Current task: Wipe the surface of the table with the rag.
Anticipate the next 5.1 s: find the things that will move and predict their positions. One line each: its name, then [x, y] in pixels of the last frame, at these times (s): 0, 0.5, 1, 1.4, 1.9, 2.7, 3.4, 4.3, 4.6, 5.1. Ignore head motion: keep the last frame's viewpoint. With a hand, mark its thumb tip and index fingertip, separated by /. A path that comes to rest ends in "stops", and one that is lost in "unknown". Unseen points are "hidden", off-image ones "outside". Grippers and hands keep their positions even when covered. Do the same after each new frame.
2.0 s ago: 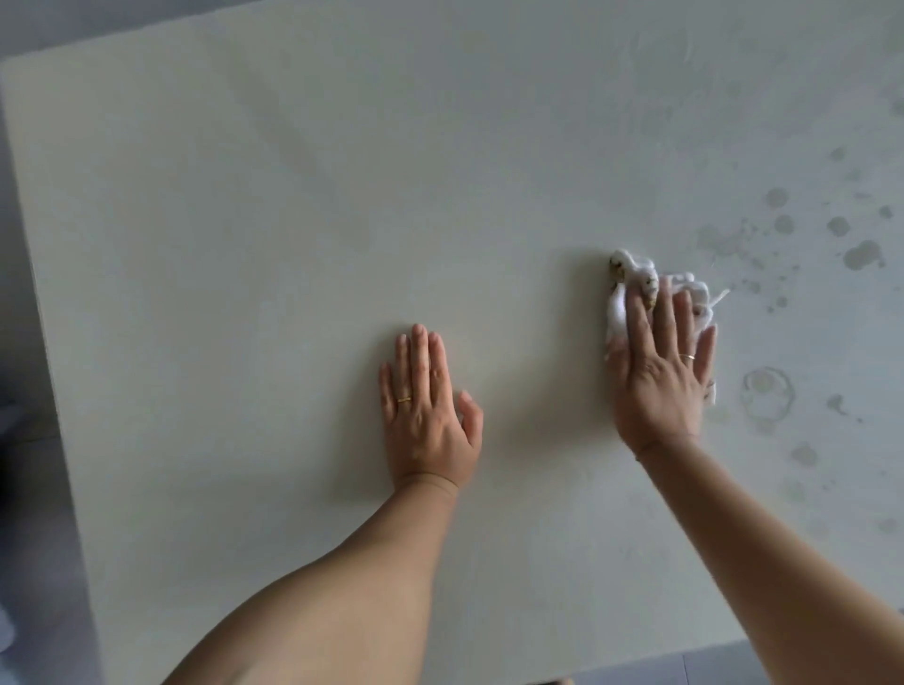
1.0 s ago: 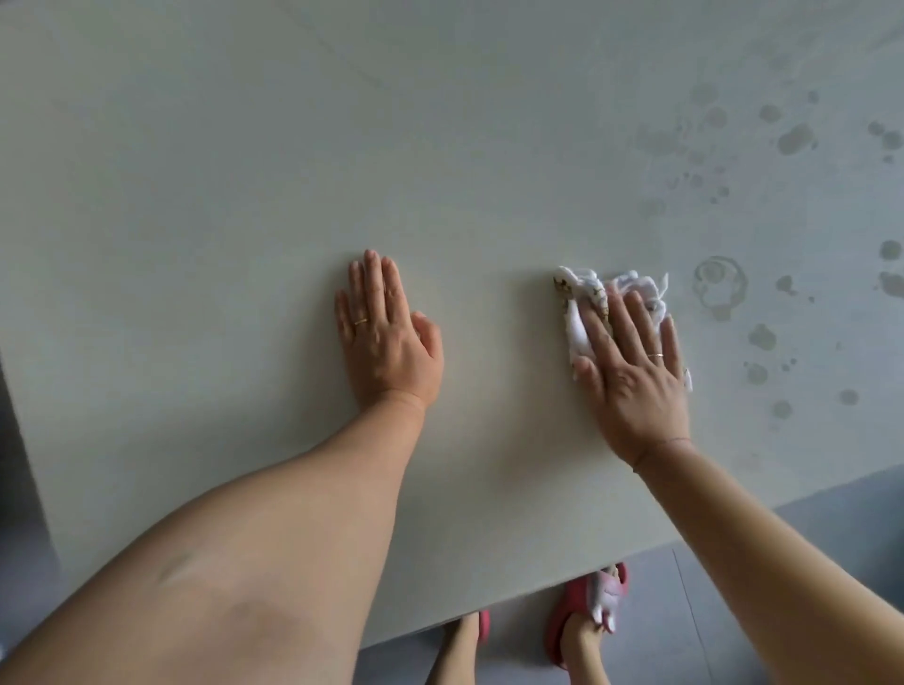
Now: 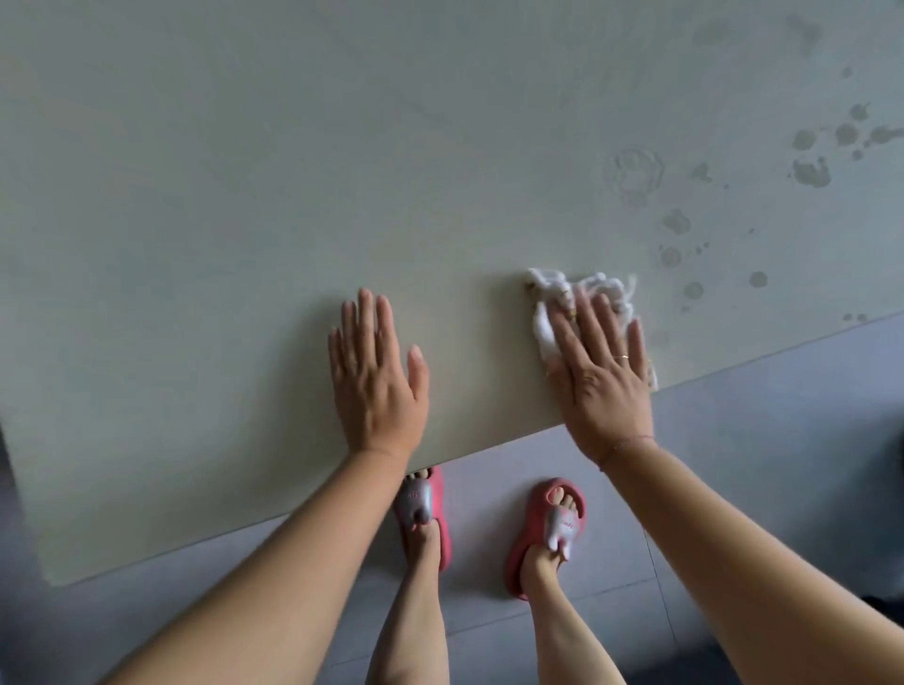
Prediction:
white patterned rag: [586, 322] [626, 346] [677, 326] [596, 350] [588, 280] [662, 123] [557, 113] outside outside outside
left hand: [407, 348]/[377, 303] [405, 363]/[380, 313] [410, 359]/[380, 313] [503, 237]/[461, 194] [508, 239]/[460, 197] [503, 246]/[460, 204] [503, 246]/[458, 205] [473, 60]/[428, 18] stops
right hand: [549, 352]/[552, 300] [591, 380]/[596, 327] [643, 357]/[645, 304] [569, 395]/[557, 342] [563, 321]/[549, 271] [627, 149]/[630, 104] [523, 154]/[527, 96] [576, 12]/outside [527, 37]/outside outside

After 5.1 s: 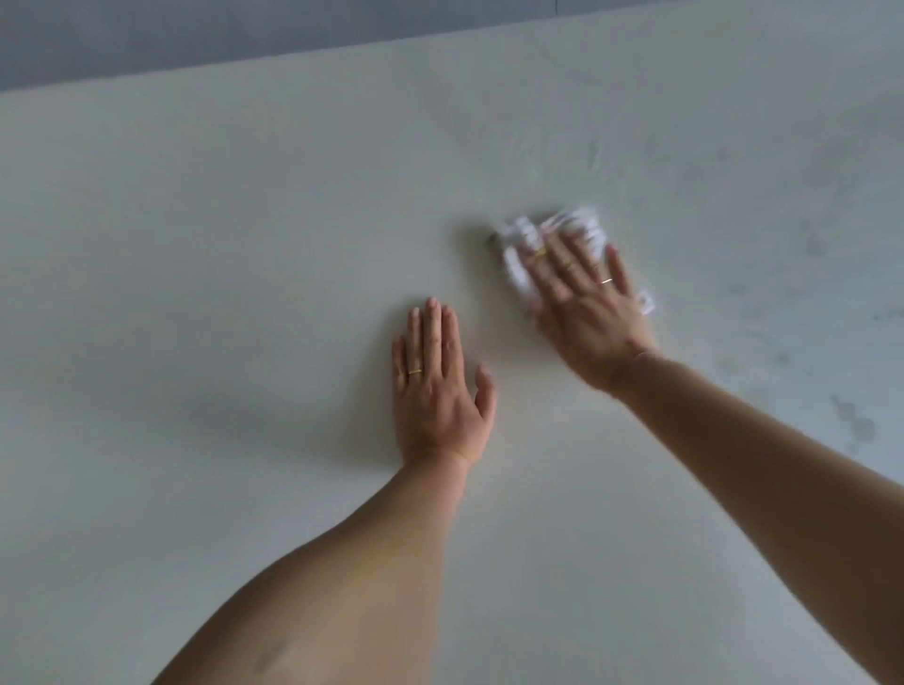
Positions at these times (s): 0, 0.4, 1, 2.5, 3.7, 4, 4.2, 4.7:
white patterned rag: [561, 263] [513, 240] [557, 135] [552, 82] [642, 279] [732, 271] [710, 301] [695, 386]
right hand: [536, 299]/[526, 243] [492, 272]/[473, 220] [522, 161]/[517, 112] [530, 113]/[518, 67] [595, 320]/[603, 261] [663, 295]/[708, 242] [679, 331]/[670, 297] [752, 378]/[735, 357]

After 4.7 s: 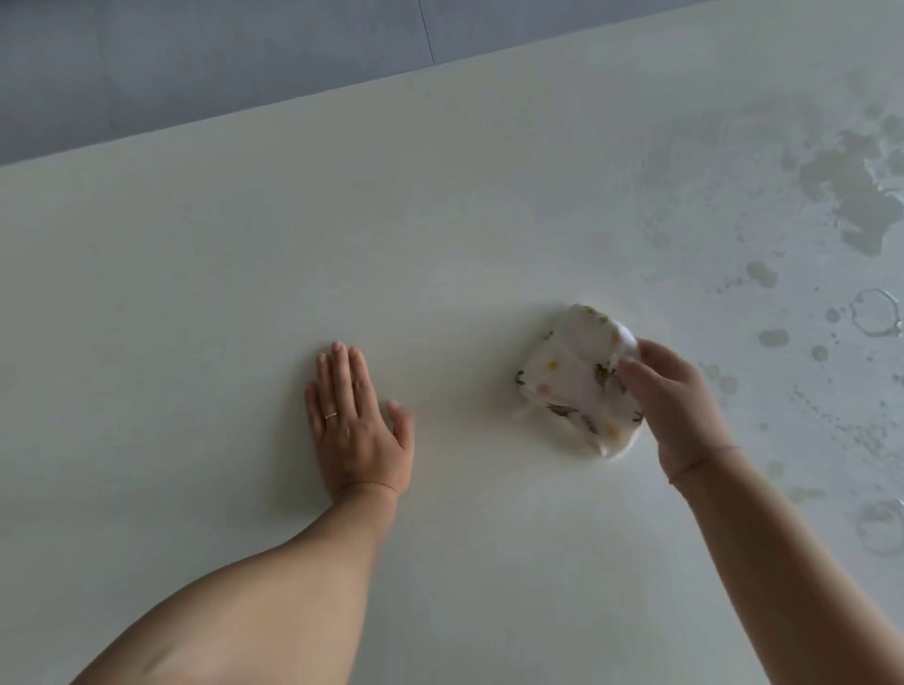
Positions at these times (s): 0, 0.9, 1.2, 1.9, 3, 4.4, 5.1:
white patterned rag: [582, 379] [594, 195] [566, 146] [644, 64] [671, 148] [638, 302] [612, 392]
left hand: [385, 403]/[349, 356] [419, 358]/[378, 316] [524, 250]/[476, 219] [517, 261]/[473, 226] [515, 258]/[475, 223] [518, 256]/[482, 221] [537, 433]/[496, 393]
right hand: [623, 363]/[608, 346] [544, 213]/[565, 145] [519, 158]/[527, 98] [612, 48]/[644, 3] [625, 165]/[640, 114] [592, 316]/[609, 264] [570, 426]/[569, 369]

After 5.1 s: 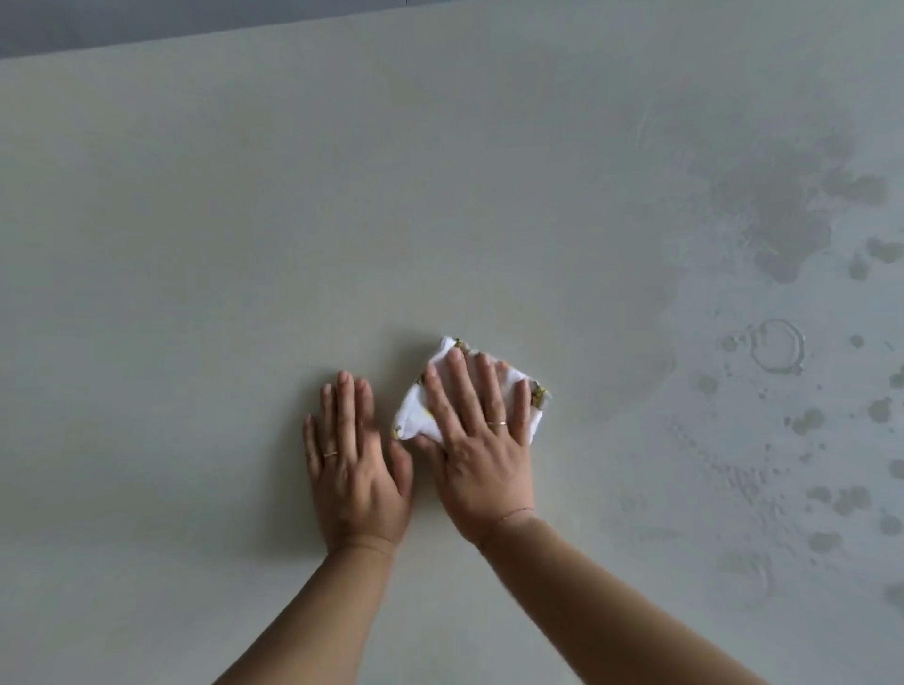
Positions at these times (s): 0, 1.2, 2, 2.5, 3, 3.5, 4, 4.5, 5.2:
white patterned rag: [470, 400] [491, 516] [655, 611] [591, 681] outside [792, 670] [754, 642] [720, 588] [821, 472]
left hand: [387, 434]/[354, 386] [379, 440]/[359, 383] [380, 438]/[353, 380] [414, 455]/[359, 408] [576, 479]/[534, 421] [616, 524]/[585, 463] [604, 526]/[584, 466] [598, 530]/[581, 467] [598, 532]/[581, 466]
right hand: [417, 431]/[431, 369] [448, 546]/[455, 484] [601, 625]/[622, 562] outside/[553, 644] outside/[561, 673] [743, 655]/[753, 602] [685, 657]/[705, 578] [661, 609]/[670, 530] [764, 464]/[804, 408]

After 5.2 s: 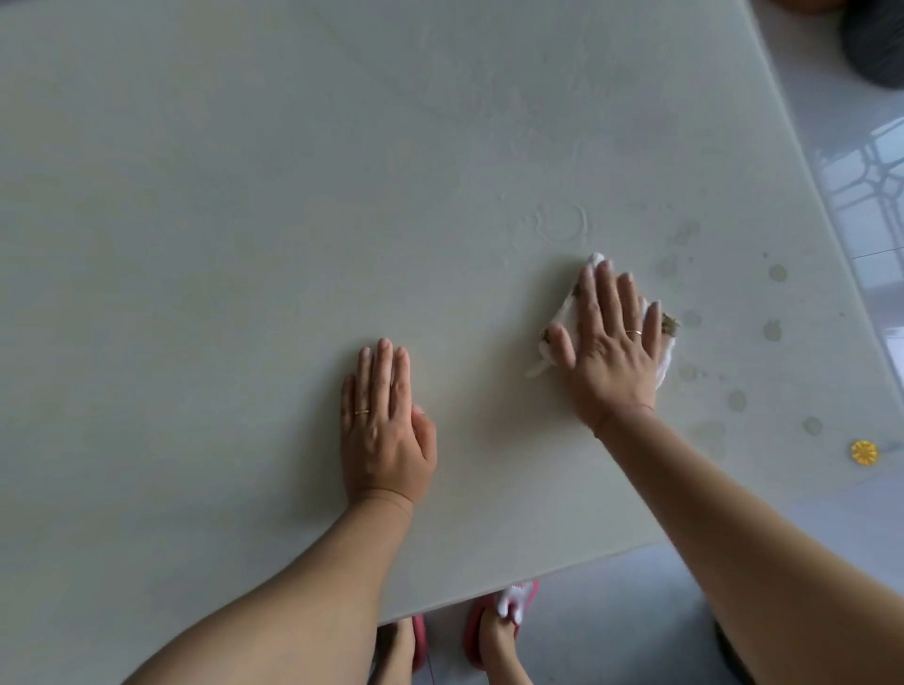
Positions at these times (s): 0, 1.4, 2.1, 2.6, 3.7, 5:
white patterned rag: [607, 325] [470, 264] [538, 146] [503, 98] outside outside
left hand: [411, 407]/[394, 350] [406, 397]/[400, 341] [357, 197]/[321, 155] [354, 198]/[320, 159] stops
right hand: [556, 325]/[592, 271] [413, 293]/[423, 230] [486, 161]/[510, 102] [454, 116]/[468, 60] outside outside

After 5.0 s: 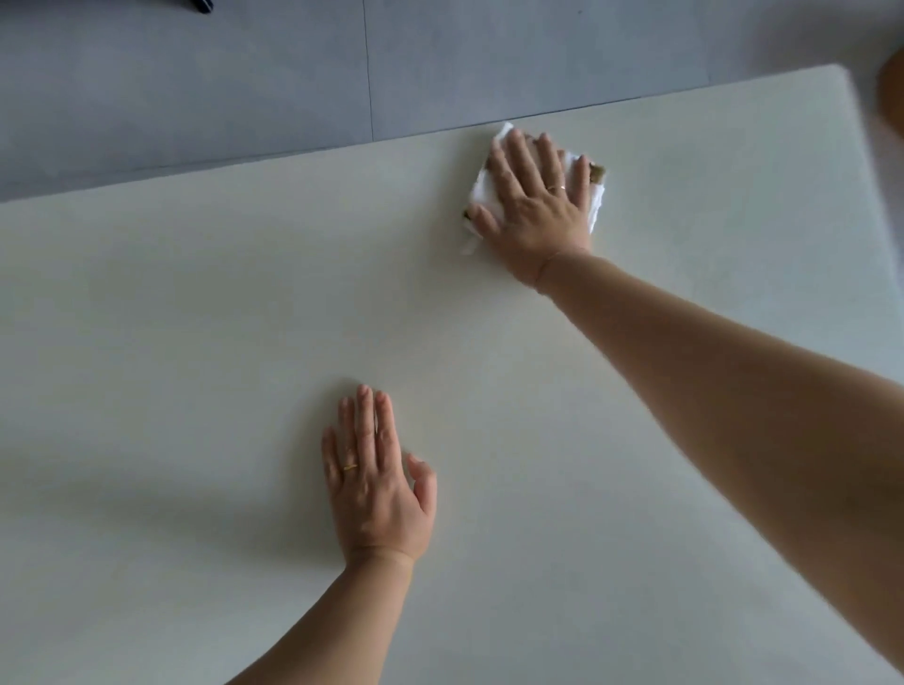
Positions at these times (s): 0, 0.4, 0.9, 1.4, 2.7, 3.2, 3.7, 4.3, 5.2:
white patterned rag: [537, 189] [621, 229] [682, 293] [690, 391] [835, 650] outside outside [831, 655] [773, 466]
left hand: [405, 452]/[374, 396] [407, 458]/[374, 398] [408, 457]/[376, 398] [406, 458]/[376, 398] [625, 624]/[573, 561] [625, 625]/[573, 563] [627, 628]/[575, 565] [622, 626]/[574, 565] [626, 633]/[571, 565]
right hand: [474, 208]/[494, 146] [563, 227]/[611, 178] [622, 277]/[676, 236] [627, 390]/[675, 335] [765, 643]/[809, 579] outside outside [761, 674]/[780, 591] [707, 484]/[732, 410]

